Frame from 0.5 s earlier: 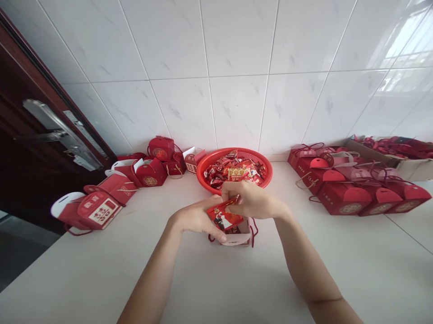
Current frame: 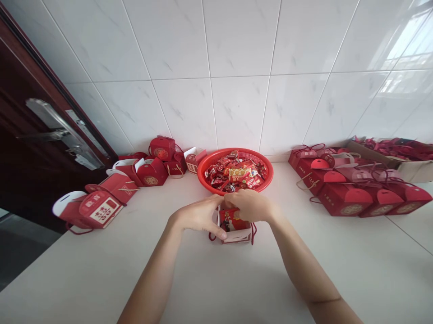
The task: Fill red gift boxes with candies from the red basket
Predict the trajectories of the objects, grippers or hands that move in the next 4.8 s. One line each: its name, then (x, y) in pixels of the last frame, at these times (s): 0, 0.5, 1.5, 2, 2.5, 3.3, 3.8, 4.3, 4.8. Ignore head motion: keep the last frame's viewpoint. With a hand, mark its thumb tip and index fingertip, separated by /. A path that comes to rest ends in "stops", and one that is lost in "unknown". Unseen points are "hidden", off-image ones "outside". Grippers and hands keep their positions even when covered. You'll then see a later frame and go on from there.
red gift box with cord handles: (236, 229) (237, 227) (237, 235) (239, 238) (240, 236) (240, 235) (239, 237) (241, 244) (248, 252)
left hand: (226, 239)/(237, 204) (226, 234)/(236, 201) (234, 215)/(236, 209) (241, 219)/(235, 203) (241, 216)/(231, 214) (236, 228)/(235, 224) (220, 238)/(222, 218) (209, 223)/(213, 216) (224, 214)/(236, 197)
right hand: (241, 211)/(232, 210) (238, 203)/(231, 203) (238, 218)/(232, 218) (244, 219)/(242, 215) (250, 226)/(252, 222) (250, 221)/(252, 227) (261, 214)/(260, 209) (268, 206)/(266, 202) (257, 204)/(253, 199)

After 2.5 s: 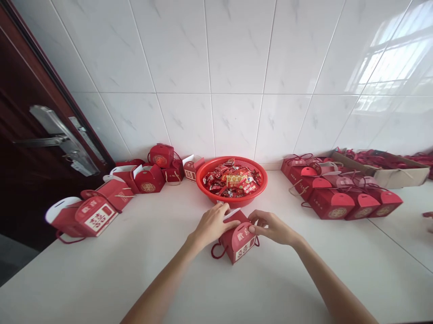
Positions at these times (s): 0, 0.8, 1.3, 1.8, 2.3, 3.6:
red gift box with cord handles: (239, 238) (239, 237) (238, 238) (242, 242) (251, 242) (263, 226)
left hand: (239, 220)/(229, 218) (235, 231)/(233, 228) (218, 242)/(221, 223) (210, 226)/(212, 220) (226, 214)/(237, 199) (256, 216)/(254, 207)
right hand: (248, 229)/(249, 226) (248, 224)/(250, 231) (259, 216)/(257, 212) (265, 208)/(263, 205) (256, 204)/(251, 201) (256, 201)/(250, 194)

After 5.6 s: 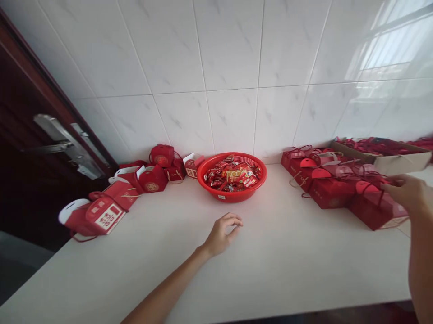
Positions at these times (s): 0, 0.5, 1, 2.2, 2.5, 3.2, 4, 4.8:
red gift box with cord handles: (93, 217) (102, 217) (98, 216) (238, 228) (239, 230) (237, 229) (238, 224) (238, 224)
left hand: (239, 227)/(242, 228) (96, 194)/(92, 189) (95, 211)/(91, 216) (230, 213)/(228, 228) (234, 210)/(242, 220) (239, 207)/(237, 213) (218, 208)/(224, 200) (229, 175)/(230, 172)

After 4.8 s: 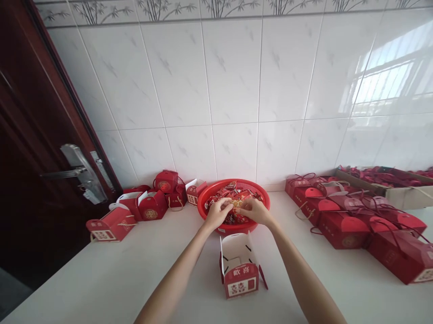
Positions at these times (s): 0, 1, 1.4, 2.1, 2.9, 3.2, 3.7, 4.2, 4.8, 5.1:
red and gold snack packet: (236, 204) (236, 206) (236, 206) (239, 204) (234, 195) (232, 191) (232, 190) (235, 191) stops
handful of red wrapped candies: hidden (241, 198) (249, 196) stops
left hand: (232, 204)/(233, 200) (232, 204)/(234, 205) (229, 220)/(231, 214) (236, 218)/(243, 218) unknown
right hand: (237, 210)/(244, 211) (236, 199)/(238, 201) (245, 193)/(247, 193) (251, 191)/(253, 194) (253, 190)/(255, 193) (253, 191)/(255, 192) (249, 192)/(250, 194) (245, 195)/(246, 197) (247, 194)/(250, 197) (246, 195)/(247, 195)

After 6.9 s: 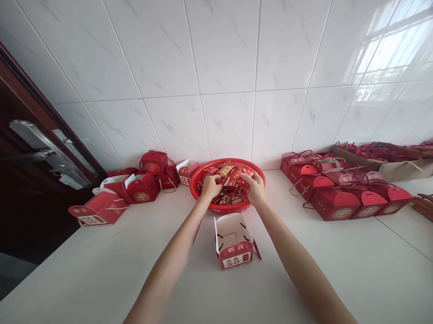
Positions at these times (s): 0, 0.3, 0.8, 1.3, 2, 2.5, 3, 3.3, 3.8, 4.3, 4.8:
handful of red wrapped candies: (245, 176) (245, 179) (246, 178) (244, 179) (245, 180) (245, 181) (245, 182) (246, 182) (244, 183) (243, 180) (237, 180)
left hand: (221, 186)/(222, 179) (225, 190)/(222, 175) (218, 183)/(221, 174) (215, 181)/(221, 172) (238, 201)/(239, 196) (233, 190)/(238, 194) (238, 195)/(240, 195) (239, 195)/(240, 195) (238, 192)/(237, 197) (224, 181)/(227, 184) (211, 176)/(214, 176)
right hand: (241, 172)/(245, 173) (243, 171)/(246, 172) (245, 170)/(247, 171) (244, 171)/(245, 172) (244, 171)/(246, 172) (244, 171)/(246, 172) (243, 173)/(247, 173) (243, 173)/(246, 173) (242, 173)/(246, 173) (242, 173)/(244, 172) (233, 182)/(232, 176)

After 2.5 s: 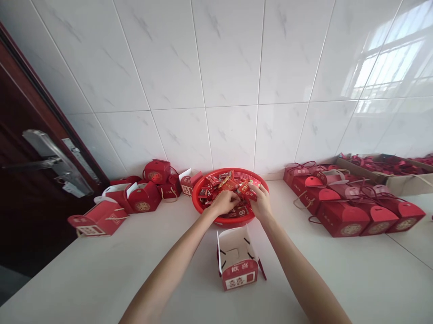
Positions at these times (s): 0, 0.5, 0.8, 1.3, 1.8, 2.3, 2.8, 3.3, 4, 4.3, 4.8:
handful of red wrapped candies: (249, 193) (249, 193) (250, 193) (248, 194) (247, 192) (241, 191) (234, 194) hidden hidden hidden (240, 191)
left hand: (236, 201)/(241, 205) (241, 207)/(243, 206) (242, 206)/(243, 206) (241, 203)/(240, 208) (228, 192)/(231, 194) (215, 186)/(217, 186) (222, 187)/(222, 189) (222, 192)/(222, 189) (217, 190)/(222, 188) (218, 189)/(221, 188) (219, 188)/(218, 181)
right hand: (248, 183)/(250, 183) (247, 184)/(251, 184) (247, 184)/(250, 184) (246, 184)/(250, 184) (246, 184)/(248, 183) (236, 193)/(236, 187) (235, 199)/(231, 194) (228, 201)/(224, 198) (222, 198)/(219, 197) (222, 198)/(218, 197) (235, 187)/(237, 186)

